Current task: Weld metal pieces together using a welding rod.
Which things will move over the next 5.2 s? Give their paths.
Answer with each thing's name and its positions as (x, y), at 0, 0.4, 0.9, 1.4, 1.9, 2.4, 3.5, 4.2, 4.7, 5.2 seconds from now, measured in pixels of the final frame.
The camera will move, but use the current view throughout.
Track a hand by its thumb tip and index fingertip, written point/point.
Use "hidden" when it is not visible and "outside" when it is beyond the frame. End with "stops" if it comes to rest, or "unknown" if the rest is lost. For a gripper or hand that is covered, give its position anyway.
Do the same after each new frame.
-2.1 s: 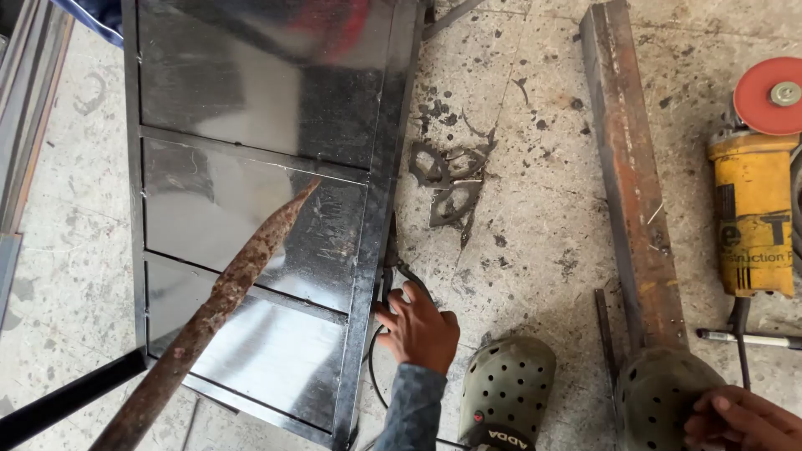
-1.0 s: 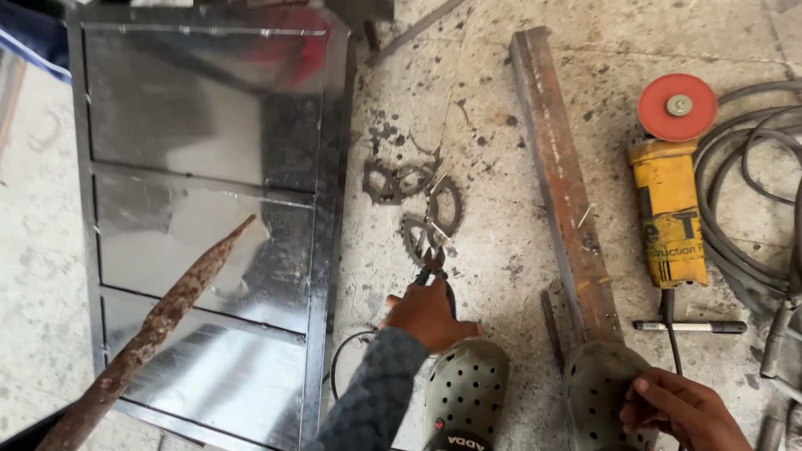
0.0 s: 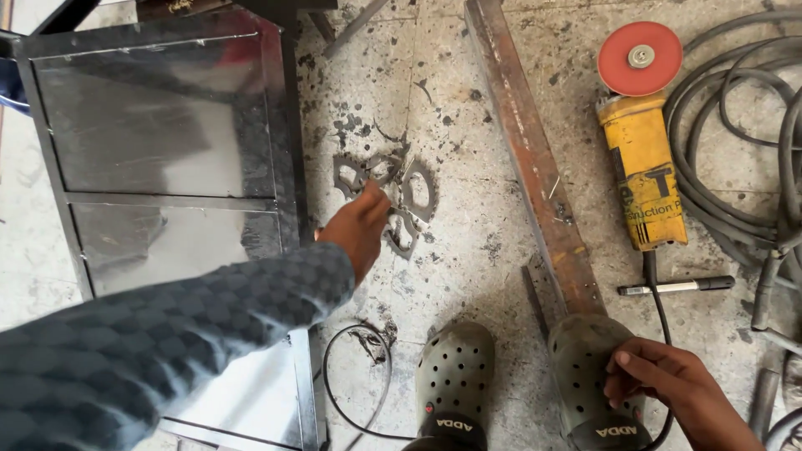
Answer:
blue-handled pliers: (380, 198) (390, 194) (391, 220) (392, 194) (397, 189) hidden (398, 183) (416, 187) (432, 191) (564, 139)
cut sprocket piece: (420, 189) (420, 189) (420, 189) hidden hidden hidden hidden hidden (468, 191) (579, 196)
cut sprocket piece: (401, 233) (401, 233) (394, 226) (415, 212) (423, 206) (423, 207) (428, 193) (443, 201) (457, 208) (594, 207)
left hand: (320, 245)/(353, 224) (318, 231)/(378, 221) (365, 268)/(359, 265) (425, 199)/(421, 194) (437, 185)/(428, 184) (428, 190)/(430, 200) (443, 160)/(433, 169) (439, 215)/(435, 220) (427, 256)/(416, 236) (510, 202)/(518, 178)
right hand: (624, 348)/(618, 369) (627, 344)/(620, 360) (627, 344)/(621, 366) (628, 341)/(622, 362) (627, 339)/(620, 363) (628, 337)/(624, 356) (631, 337)/(629, 356) (636, 346)/(628, 362) stops

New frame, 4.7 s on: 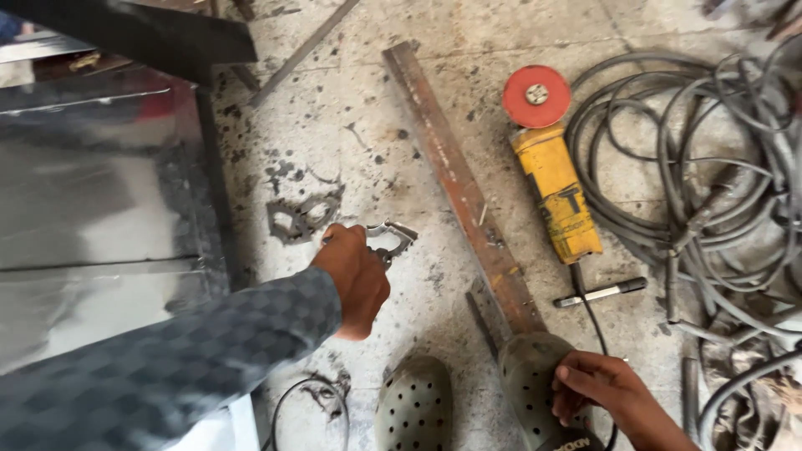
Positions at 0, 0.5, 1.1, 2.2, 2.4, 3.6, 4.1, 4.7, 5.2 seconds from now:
blue-handled pliers: (357, 241) (470, 184) (413, 237) (438, 240) (441, 237) (368, 271) (358, 304) stops
cut sprocket piece: (391, 238) (489, 232) (477, 221) stops
cut sprocket piece: (380, 256) (490, 247) (447, 224) stops
welding cable with metal end: (672, 287) (672, 287) (672, 287) (672, 287) (672, 287) (677, 268) (655, 371) (591, 246) (557, 361)
yellow angle grinder with cord: (554, 182) (554, 182) (554, 182) (554, 182) (554, 182) (554, 182) (554, 182) (554, 182) (519, 172)
left hand: (356, 305)/(345, 286) (428, 244)/(433, 222) (372, 271)/(384, 255) (461, 265)/(443, 262) (466, 261)/(445, 262) (373, 315)/(362, 286) (330, 362)/(336, 347) (350, 386)/(359, 389) (259, 357)/(284, 355)
right hand: (561, 365)/(559, 390) (559, 363)/(557, 387) (565, 366)/(559, 387) (564, 361)/(557, 385) (563, 360)/(556, 384) (670, 278)/(701, 274) (684, 422)/(687, 404) (599, 298)/(598, 302) (624, 403)/(614, 395)

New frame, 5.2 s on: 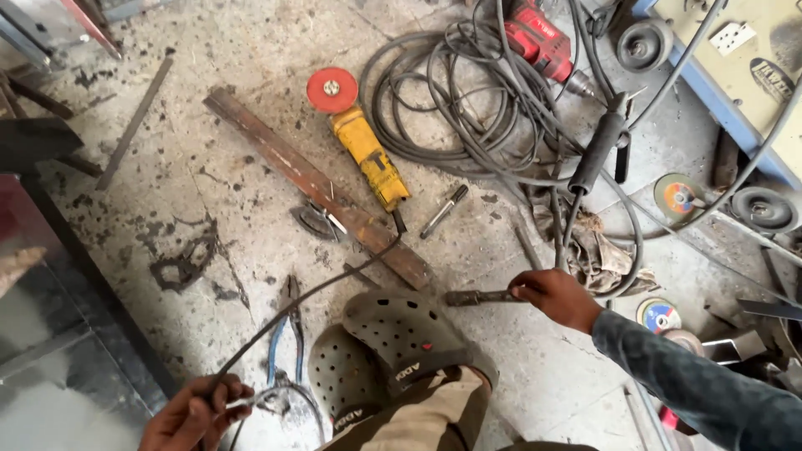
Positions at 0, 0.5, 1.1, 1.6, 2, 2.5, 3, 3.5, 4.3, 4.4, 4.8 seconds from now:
cut sprocket piece: (315, 222) (315, 222) (306, 219) (271, 209) (308, 261) stops
rusty angle iron bar: (316, 188) (316, 188) (316, 188) (316, 188) (316, 188) (298, 172) (324, 230) (332, 254) (319, 246) stops
welding cable with metal end: (482, 297) (464, 275) hidden hidden hidden hidden hidden hidden hidden hidden hidden
left hand: (195, 393)/(223, 386) (309, 442)/(309, 442) (305, 250)/(304, 226) (257, 214)/(269, 202) (261, 165)/(275, 157) (256, 144)/(259, 122) (266, 268)/(251, 231) (288, 282)/(266, 261) (285, 327)/(288, 308) (274, 318)/(280, 301) (293, 316)/(279, 300)
right hand: (515, 287)/(511, 288) (461, 284)/(459, 272) (382, 241)/(380, 236) (380, 257)/(381, 250) (383, 252)/(379, 245) (378, 246)/(386, 202) (432, 232)/(423, 192) (416, 240)/(406, 214) (369, 266)/(372, 255) (367, 267)/(369, 256) (382, 275)/(383, 264)

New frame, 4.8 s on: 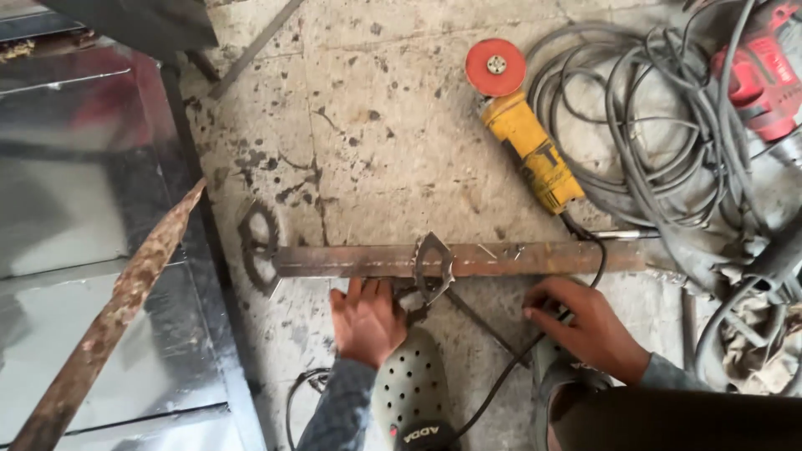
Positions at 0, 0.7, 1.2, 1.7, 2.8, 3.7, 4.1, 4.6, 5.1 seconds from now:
cut sprocket piece: (432, 267) (432, 267) (432, 267) (432, 267) (432, 267) (432, 267) (432, 267) (432, 267) (432, 250)
cut sprocket piece: (411, 301) (407, 293) (413, 304) (474, 311) (509, 244) (495, 247) stops
left hand: (395, 305)/(383, 281) (389, 295)/(380, 285) (409, 319)/(390, 299) (457, 317)/(473, 292) (420, 299)/(404, 284) (424, 311)/(416, 298) (421, 312)/(414, 298) (412, 301)/(406, 292) (424, 241)/(421, 228)
right hand: (530, 310)/(531, 296) (527, 301)/(526, 288) (520, 304)/(521, 293) (473, 337)/(468, 303) (520, 254)/(533, 241) (525, 272)/(516, 262) (515, 246)/(525, 233) stops

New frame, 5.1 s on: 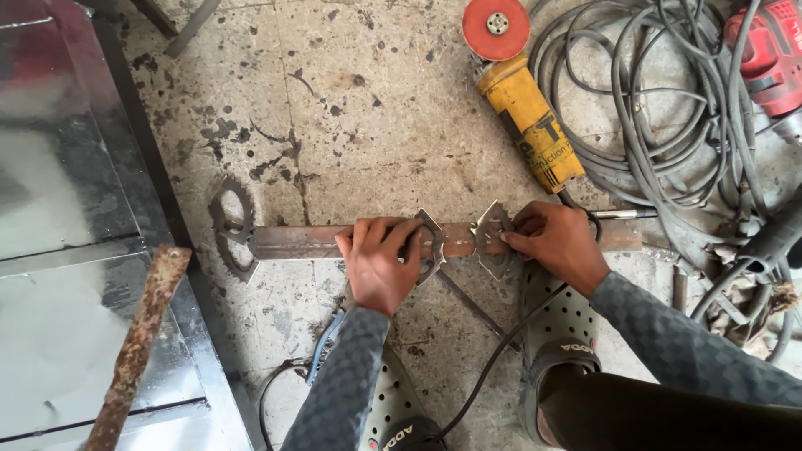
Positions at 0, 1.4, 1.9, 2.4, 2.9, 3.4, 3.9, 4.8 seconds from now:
cut sprocket piece: (493, 238) (505, 234) (505, 234) (505, 234) (505, 234) (499, 222) (498, 224) (489, 229)
rusty rod with flattened tip: (135, 351) outside (376, 355) (451, 297) (458, 294) (451, 297) stops
left hand: (417, 236)/(414, 223) outside unknown
right hand: (507, 240)/(520, 230) (593, 308)/(591, 291) (572, 352)/(564, 327) (559, 367)/(560, 356) (538, 286)/(538, 266) (517, 248)/(532, 234) (526, 232)/(530, 218) (512, 239)/(516, 218)

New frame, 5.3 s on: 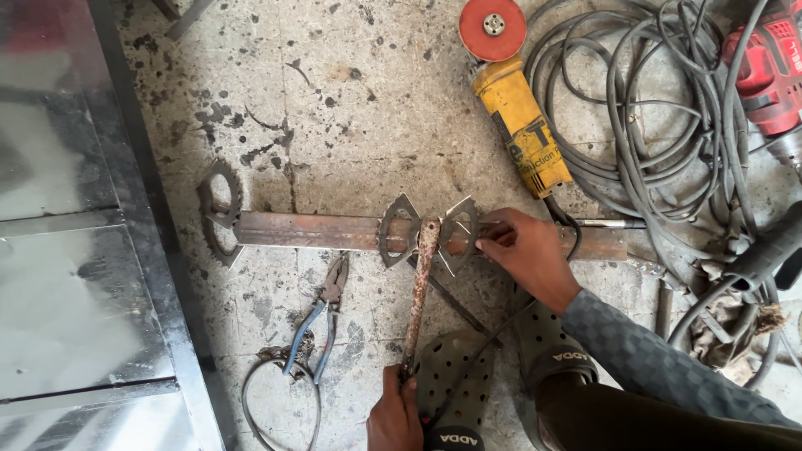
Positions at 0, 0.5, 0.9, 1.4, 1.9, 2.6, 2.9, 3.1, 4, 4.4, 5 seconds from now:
left hand: (409, 381)/(403, 365) (406, 383)/(402, 372) (409, 384)/(403, 369) (407, 383)/(395, 362) (406, 383)/(392, 362) (407, 385)/(397, 360) (410, 381)/(400, 358) (411, 382)/(402, 359) (412, 379)/(398, 343) stops
right hand: (480, 245)/(483, 220) (472, 243)/(479, 207) (474, 247)/(484, 207) (478, 249)/(488, 213) (487, 247)/(494, 223) (481, 264)/(489, 221) (477, 264)/(486, 215) (477, 263)/(486, 215) (478, 262)/(486, 216) (476, 265)/(486, 220) (473, 268)/(481, 224)

